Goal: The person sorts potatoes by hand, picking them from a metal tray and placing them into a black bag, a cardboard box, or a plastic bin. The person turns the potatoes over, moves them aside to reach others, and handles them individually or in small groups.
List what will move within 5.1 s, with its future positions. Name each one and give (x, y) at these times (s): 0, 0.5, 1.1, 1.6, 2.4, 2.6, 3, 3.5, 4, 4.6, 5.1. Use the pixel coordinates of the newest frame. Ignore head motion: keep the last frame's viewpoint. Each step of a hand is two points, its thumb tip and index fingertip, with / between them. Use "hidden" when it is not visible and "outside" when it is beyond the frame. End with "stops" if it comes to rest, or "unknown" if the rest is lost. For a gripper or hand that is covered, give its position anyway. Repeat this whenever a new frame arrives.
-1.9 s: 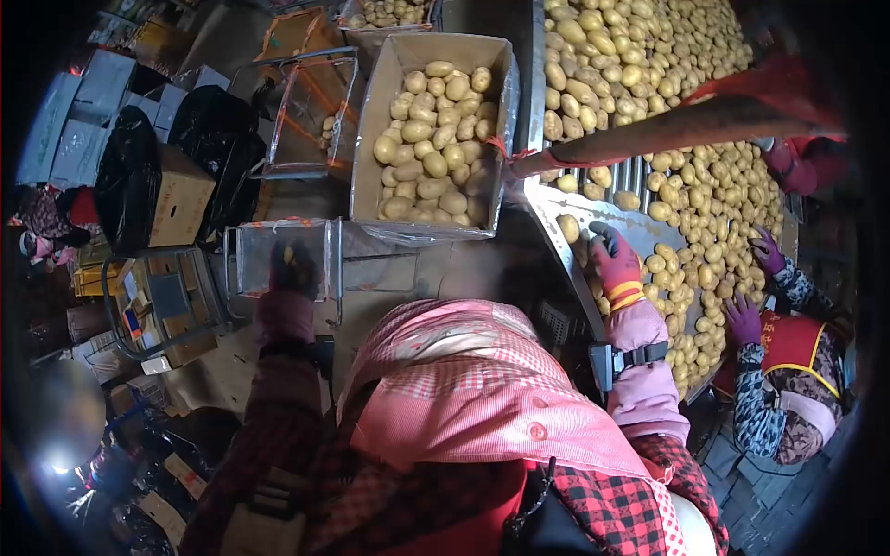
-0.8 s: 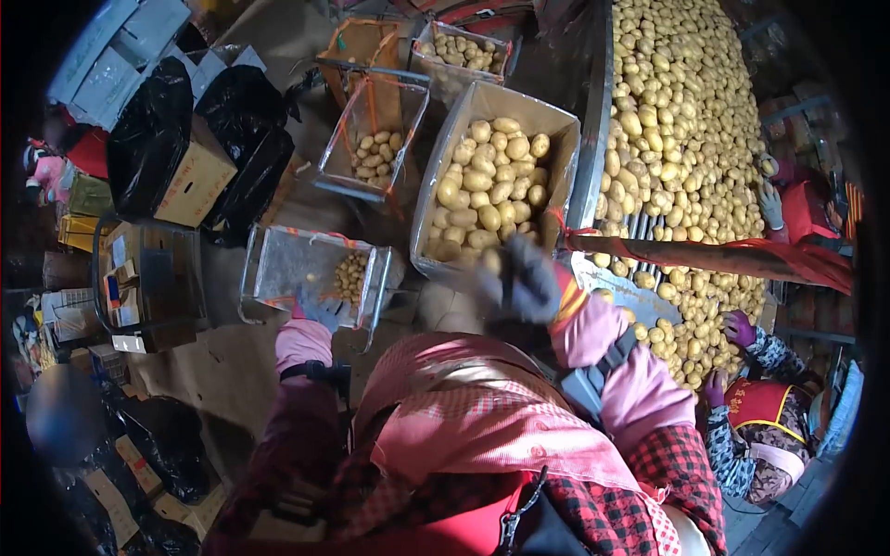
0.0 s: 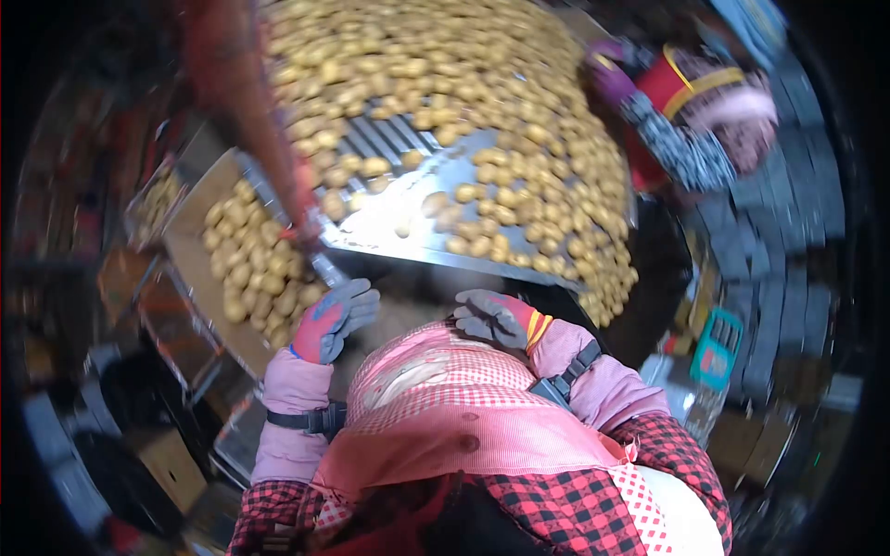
small yellow potato: hidden hidden hidden hidden hidden hidden hidden hidden hidden (527, 252) (359, 319)
left hand: (336, 304)/(362, 283) (513, 255)/(527, 230) (473, 218)/(474, 183) (468, 218)/(470, 187) (467, 218)/(468, 190) (466, 218)/(468, 190) (466, 219)/(469, 193) (468, 219)/(471, 192) (467, 218)/(469, 188) (532, 273)/(531, 229) (348, 310)/(345, 282)
right hand: (476, 314)/(458, 306) (586, 350)/(573, 333) (599, 253)/(606, 243) (571, 307)/(570, 294) (648, 297)/(657, 287) (620, 311)/(623, 304) (589, 322)/(597, 316) (585, 335)/(588, 334) (631, 281)/(631, 275) (553, 255)/(543, 239) (508, 272)/(497, 265)

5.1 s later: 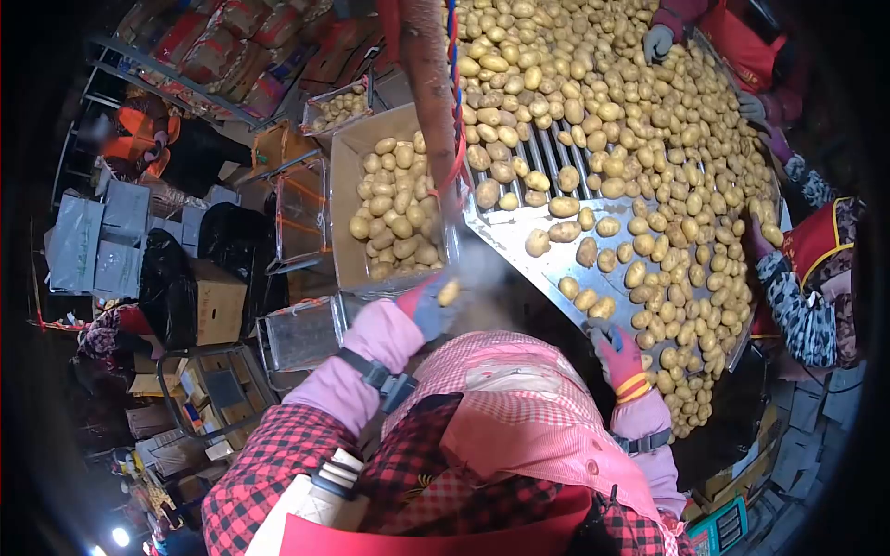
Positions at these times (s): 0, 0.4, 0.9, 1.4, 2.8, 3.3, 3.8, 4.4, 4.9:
left hand: (443, 278)/(456, 256) (364, 195)/(383, 188) (448, 275)/(466, 262) (362, 308)/(383, 316) (518, 301)/(514, 325) (656, 312)/(674, 291) (632, 307)/(659, 281) (623, 307)/(654, 283) (605, 296)/(632, 268)
right hand: (594, 335)/(590, 325) (596, 353)/(601, 339) (591, 341)/(589, 328) (555, 310)/(549, 300) (612, 374)/(620, 357) (613, 512)/(619, 507) (590, 482)/(599, 478) (593, 486)/(623, 486) (648, 465)/(663, 457)

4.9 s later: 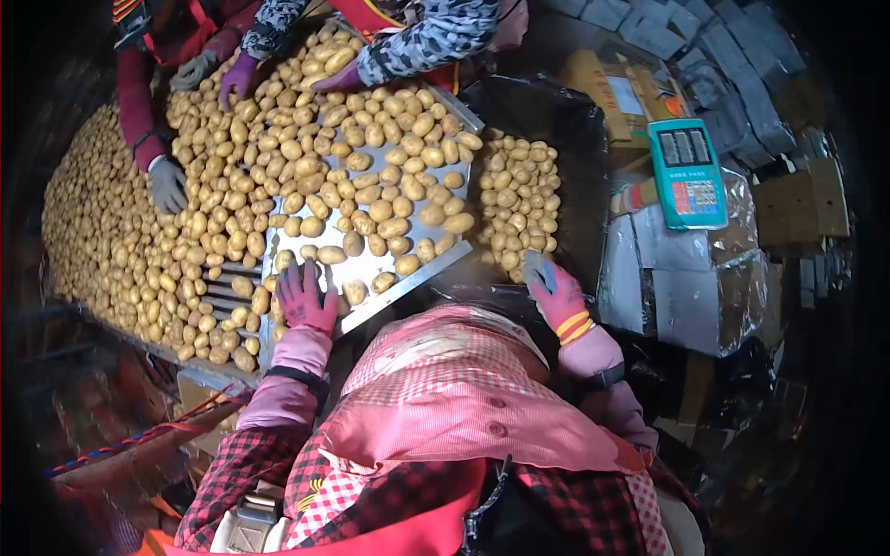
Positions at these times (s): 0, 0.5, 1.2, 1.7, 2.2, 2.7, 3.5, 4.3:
left hand: (334, 291)/(311, 260) (328, 301)/(301, 278) (323, 300)/(298, 276) (329, 318)/(316, 294) (333, 296)/(317, 261) (355, 306)/(352, 282) (323, 306)/(315, 282) (308, 323)/(276, 306)
right hand: (528, 280)/(530, 255) (489, 245)/(482, 221) (368, 168)/(360, 139) (286, 307)/(267, 287) (364, 304)/(349, 287) (459, 183)/(460, 139) (413, 205)/(398, 175) (340, 257)/(313, 232)

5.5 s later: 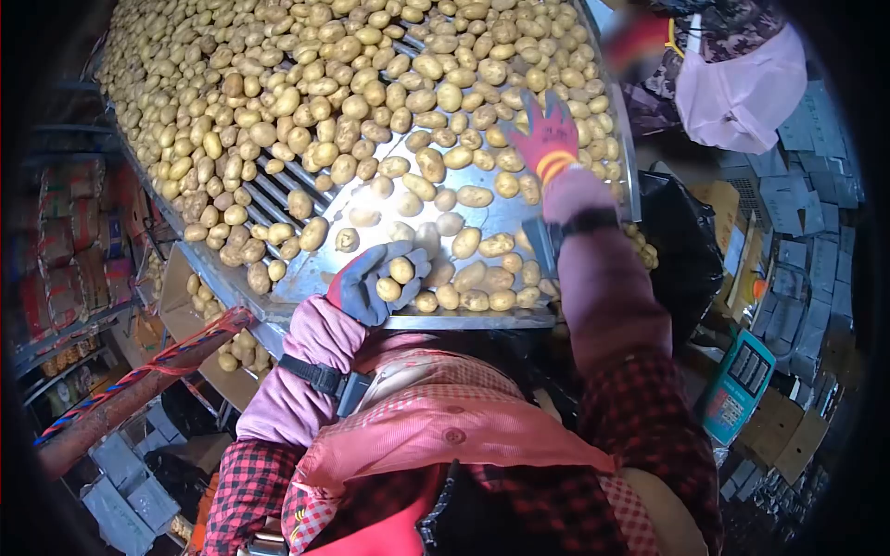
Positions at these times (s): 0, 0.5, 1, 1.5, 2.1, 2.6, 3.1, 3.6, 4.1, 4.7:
handful of small potatoes: (395, 279) (359, 277) (396, 269) (380, 273) (357, 258) (337, 246) (354, 221) (370, 233) (368, 266) hidden
left hand: (378, 246)/(410, 241) (350, 244)/(384, 249) (363, 231)/(410, 235) (363, 247)/(396, 247) (384, 234)/(419, 226) (306, 215)/(348, 204) (326, 187)/(365, 173) (344, 201)/(386, 185) (338, 235)/(387, 226) (372, 243)/(404, 235)
right hand: (491, 147)/(511, 108) (497, 142)/(501, 110) (444, 201)/(439, 175) (492, 184)/(482, 150) (412, 274)/(397, 245) (517, 67)/(535, 48) (504, 223)/(495, 194) (437, 214)/(435, 167) (504, 127)/(496, 105) (376, 324)/(356, 292)

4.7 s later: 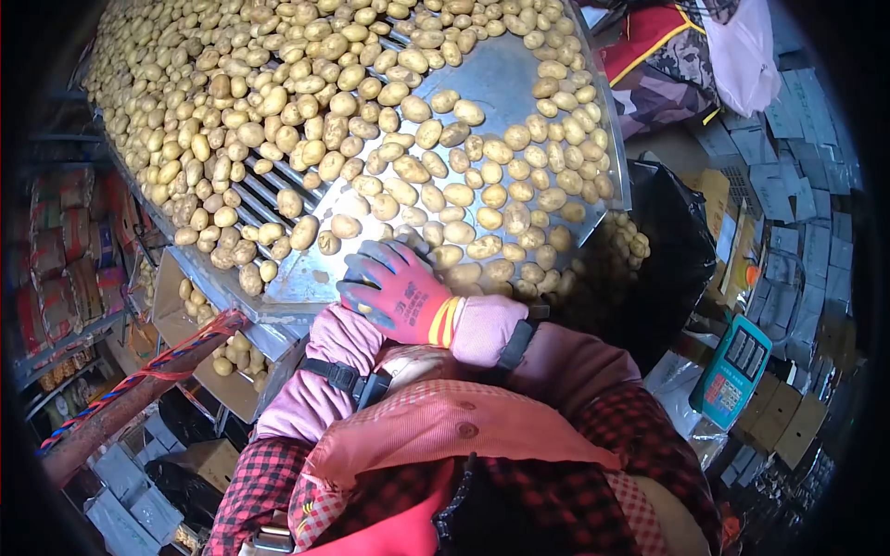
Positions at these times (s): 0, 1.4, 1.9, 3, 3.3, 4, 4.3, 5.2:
handful of small potatoes: hidden hidden (391, 209) (429, 272) (421, 299) (296, 435) (289, 457) (286, 429)
left hand: (363, 239)/(395, 230) (459, 238)/(461, 198) (430, 192)/(451, 178) (413, 268)/(444, 250) (392, 300)/(421, 283) (267, 473)/(267, 459) (270, 485)/(266, 477) (276, 473)/(281, 456)
right hand: (370, 320)/(349, 288) (404, 247)/(393, 204) (542, 123)/(536, 100) (439, 268)/(435, 235) (410, 309)/(405, 273) (279, 465)/(258, 449) (271, 475)/(250, 461) (222, 445)/(228, 445)

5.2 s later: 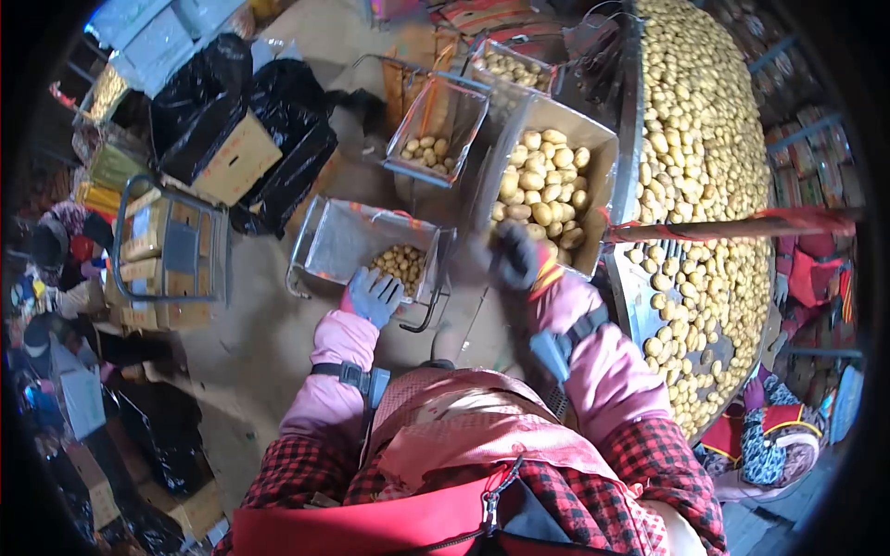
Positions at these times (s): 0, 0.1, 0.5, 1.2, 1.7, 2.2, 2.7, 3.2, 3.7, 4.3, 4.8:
left hand: (361, 268)/(376, 268) (367, 264)/(384, 260) (492, 260)/(508, 264) (646, 401)/(661, 398) (657, 361)/(674, 348) (656, 359)/(672, 347) (658, 360)/(673, 349) (659, 361)/(674, 350) (658, 362)/(674, 349) (660, 399)/(683, 390) (698, 387)/(713, 378)
right hand: (507, 210)/(488, 214) (559, 161)/(533, 165) (595, 345)/(580, 340) (639, 483)/(636, 465) (644, 454)/(657, 451) (620, 454)/(624, 446) (620, 502)/(623, 492) (608, 467)/(617, 447) (652, 498)/(663, 494) (576, 550)/(578, 555) (546, 545)/(543, 549)

